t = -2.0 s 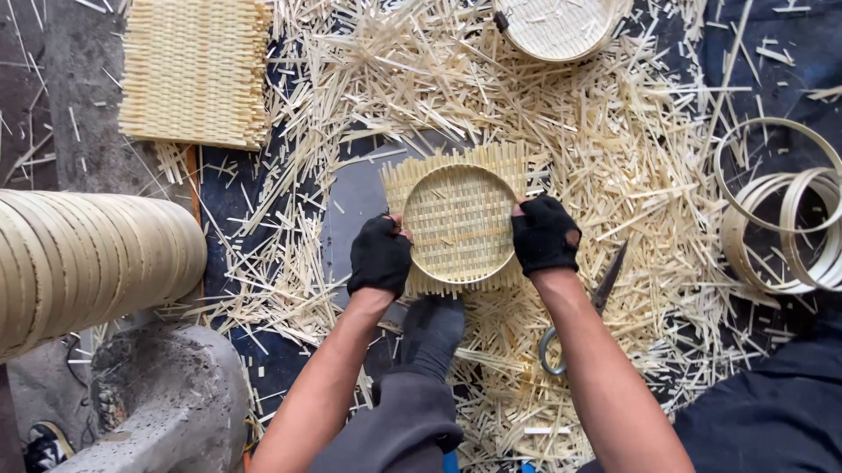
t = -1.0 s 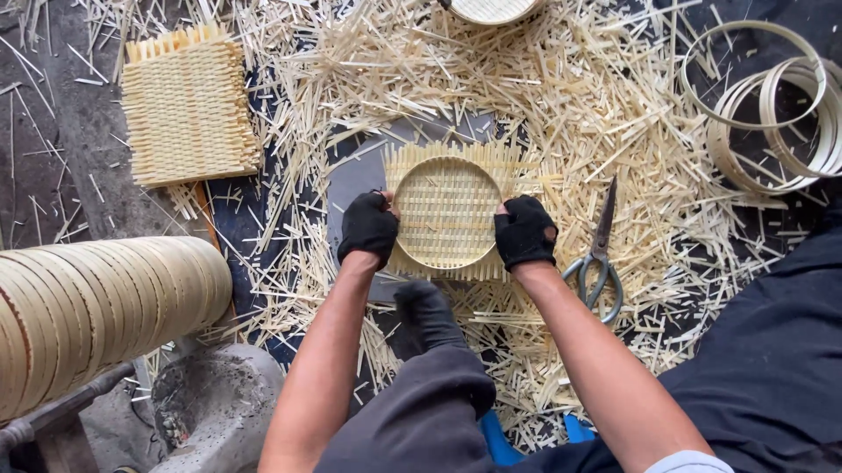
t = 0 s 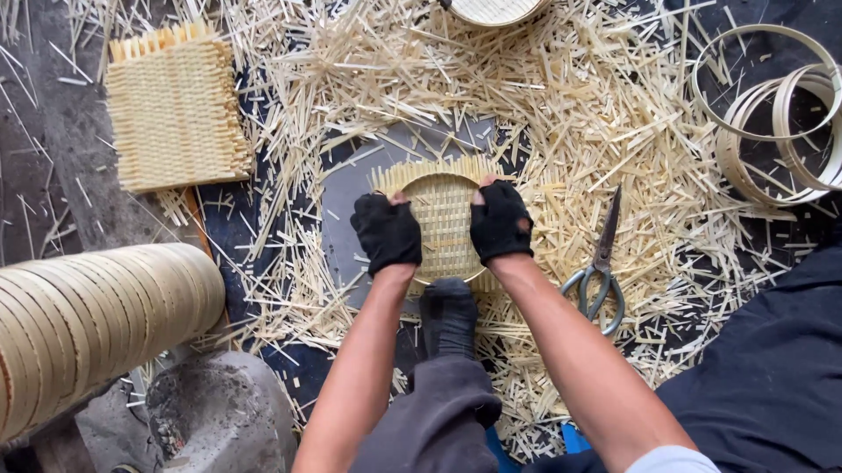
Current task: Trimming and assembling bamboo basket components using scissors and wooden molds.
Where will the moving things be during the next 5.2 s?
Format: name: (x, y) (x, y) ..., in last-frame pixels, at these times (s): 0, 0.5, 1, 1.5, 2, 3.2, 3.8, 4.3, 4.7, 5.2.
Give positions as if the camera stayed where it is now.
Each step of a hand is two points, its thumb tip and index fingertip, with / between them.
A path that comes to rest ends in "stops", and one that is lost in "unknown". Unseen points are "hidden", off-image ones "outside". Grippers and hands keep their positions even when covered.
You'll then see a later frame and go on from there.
thin bamboo hoop: (442, 230) (441, 229) (444, 233) (438, 242) (438, 238) (434, 246) (436, 250) (434, 242) stops
woven bamboo mat: (442, 227) (441, 227) (444, 230) (439, 245) (438, 242) (425, 250) (436, 253) (436, 245) stops
left hand: (404, 196)/(397, 205) (392, 195)/(387, 211) (394, 194)/(388, 206) (410, 194)/(408, 184) (408, 177)/(406, 184) (398, 184)/(396, 195) (398, 196)/(398, 204) (404, 205)/(394, 207) (385, 236)/(383, 238) (379, 230)/(388, 234)
right hand: (477, 194)/(480, 180) (482, 183)/(486, 195) (484, 182)/(488, 188) (433, 180)/(440, 175) (430, 170)/(438, 182) (435, 238)/(448, 195) (432, 201)/(434, 188) (435, 176)/(443, 186) (433, 176)/(445, 194) (440, 177)/(450, 190)

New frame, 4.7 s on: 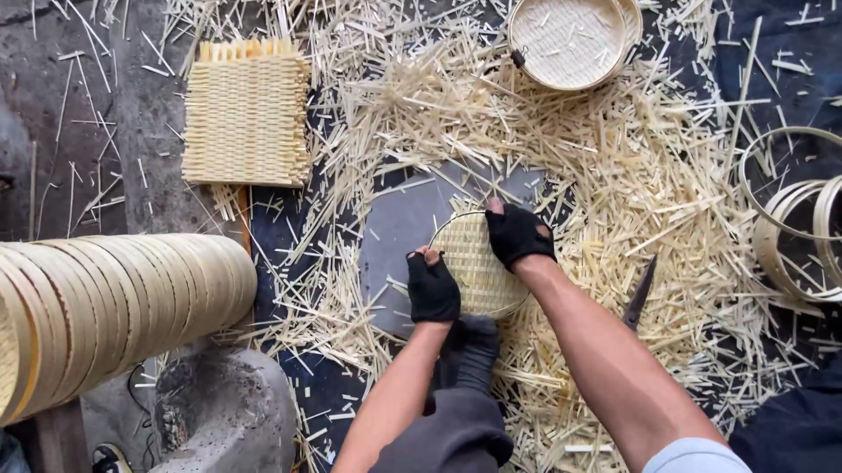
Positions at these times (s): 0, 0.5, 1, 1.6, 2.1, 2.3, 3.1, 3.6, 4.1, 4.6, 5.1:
thin bamboo hoop: (480, 264) (480, 267) (496, 268) (495, 232) (480, 206) (495, 225) (497, 220) (586, 327) outside hidden hidden
woven bamboo mat: (479, 265) (480, 267) (501, 270) (457, 263) (443, 202) (454, 251) (462, 247) (591, 328) outside hidden hidden
round wooden mold with block handle: hidden hidden hidden (494, 231) (482, 206) (492, 224) (495, 219) (508, 317) outside hidden hidden
large metal scissors: (637, 305) (637, 305) (637, 305) (637, 305) (637, 305) (637, 305) (637, 305) (637, 305) (637, 305) (642, 287) (634, 353)
left hand: (430, 248)/(427, 250) (425, 241)/(430, 247) (435, 238)/(461, 243) (421, 280)/(402, 249) (420, 278)/(403, 245) (420, 272)/(403, 239) (423, 261)/(405, 231) (302, 262)/(271, 222) outside/(487, 412) unknown
right hand: (491, 201)/(496, 221) (497, 203)/(501, 218) (517, 271)/(508, 238) (485, 262)/(478, 217) (472, 232)/(475, 194) (480, 245)/(477, 209) (485, 241)/(489, 205) (634, 320)/(576, 275) outside/(561, 453) (604, 336)/(630, 327) (614, 386)/(641, 383)

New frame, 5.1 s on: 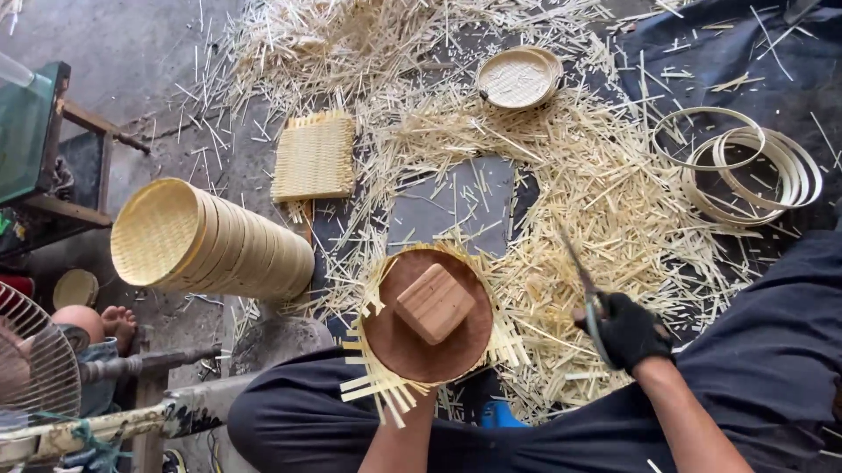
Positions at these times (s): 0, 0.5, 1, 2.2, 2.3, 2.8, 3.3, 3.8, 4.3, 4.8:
large metal scissors: (589, 297) (549, 328) (542, 329) (533, 315) (533, 314) (531, 314) (532, 314) (527, 325) (525, 323) (526, 317)
right hand: (576, 319)/(604, 322) (554, 343)/(558, 320) (553, 347)/(562, 328) (544, 337)/(557, 310) (545, 335)/(554, 311) (541, 336)/(553, 312) (547, 336)/(558, 311) (546, 346)/(555, 321) (544, 349)/(560, 320) (546, 336)/(559, 320)

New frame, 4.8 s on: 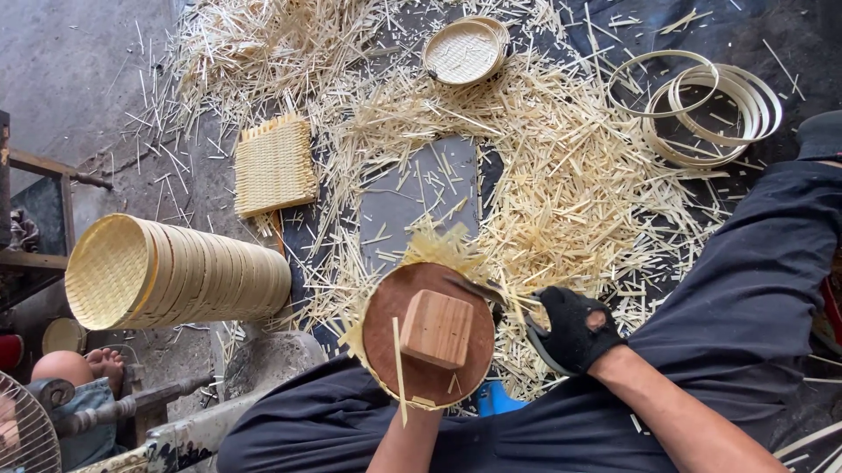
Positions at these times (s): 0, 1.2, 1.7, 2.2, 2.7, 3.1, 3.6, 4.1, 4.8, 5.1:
large metal scissors: (509, 302) (503, 300) (513, 305) (516, 303) (519, 305) (512, 304) (508, 303) (512, 302) (521, 306) (530, 299)
right hand: (531, 318)/(542, 299) (541, 319)/(542, 295) (546, 326)/(539, 298) (548, 328)/(537, 307) (543, 333)/(539, 302) (540, 332)/(540, 297) (539, 333)/(542, 297) (546, 328)/(539, 297) (548, 338)/(537, 317) (556, 332)/(542, 311)

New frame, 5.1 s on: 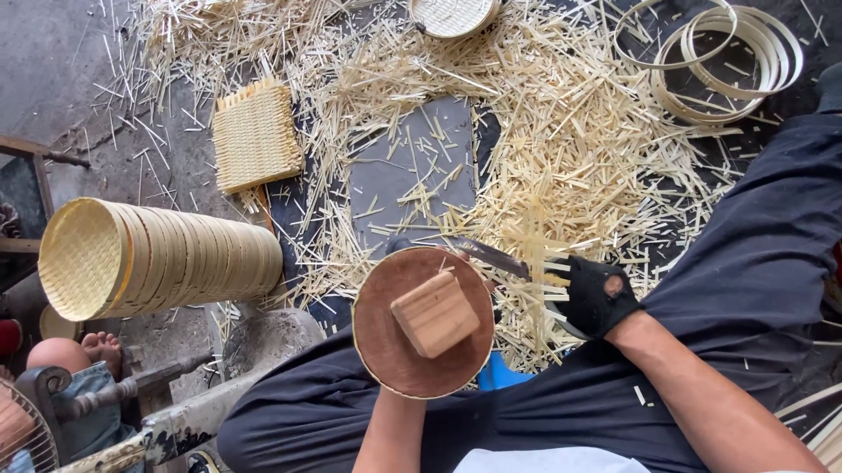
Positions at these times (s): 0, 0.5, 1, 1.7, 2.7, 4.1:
thin bamboo hoop: hidden hidden (468, 367) (464, 324) hidden (502, 381)
round wooden mold with block handle: hidden hidden (470, 367) (467, 323) hidden (504, 385)
large metal scissors: (521, 269) (528, 287) (524, 286) (537, 268) (550, 278) (545, 283)
right hand: (549, 302)/(534, 280) (553, 305)/(539, 289) (559, 309)/(551, 296) (522, 300)/(524, 299) (568, 294)/(573, 274) (580, 279)/(576, 255)

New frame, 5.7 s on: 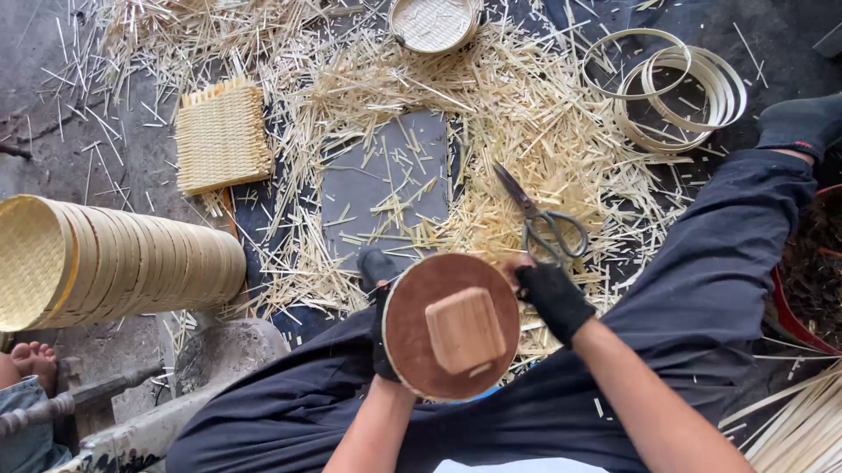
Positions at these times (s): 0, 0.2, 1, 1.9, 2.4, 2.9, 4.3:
thin bamboo hoop: (450, 326) (477, 325) (489, 289) (488, 309) (491, 298) (484, 295) (500, 301)
round wooden mold with block handle: (454, 327) (484, 326) (487, 323) (491, 340) (492, 334) (487, 332) (503, 338)
left hand: (395, 289)/(433, 272) (392, 286)/(438, 271) (449, 302)/(448, 288) (472, 314)/(472, 298) (453, 323)/(459, 282) (456, 312)/(461, 295) (473, 315)/(478, 291)
right hand: (519, 270)/(513, 270) (530, 278)/(515, 284) (530, 293)/(524, 267) (515, 309)/(506, 289) (540, 297)/(527, 283) (522, 298)/(513, 276) (531, 298)/(520, 288)

